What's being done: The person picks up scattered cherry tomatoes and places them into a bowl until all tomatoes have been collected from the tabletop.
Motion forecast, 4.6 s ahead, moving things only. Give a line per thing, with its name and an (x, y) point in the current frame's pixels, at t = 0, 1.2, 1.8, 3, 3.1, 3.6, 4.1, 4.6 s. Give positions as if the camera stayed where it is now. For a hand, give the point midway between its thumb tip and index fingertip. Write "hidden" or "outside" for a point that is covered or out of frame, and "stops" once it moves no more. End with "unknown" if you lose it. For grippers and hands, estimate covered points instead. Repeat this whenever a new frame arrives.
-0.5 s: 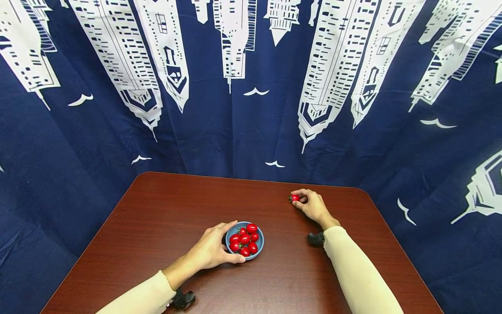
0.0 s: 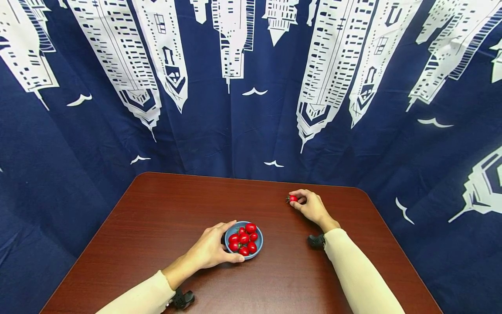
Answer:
red cherry tomato with green stem: (293, 199) (281, 203) (269, 209) (246, 224) (245, 224) (242, 226) (236, 229) (236, 229)
right hand: (295, 199) (283, 204) (270, 211) (247, 225) stops

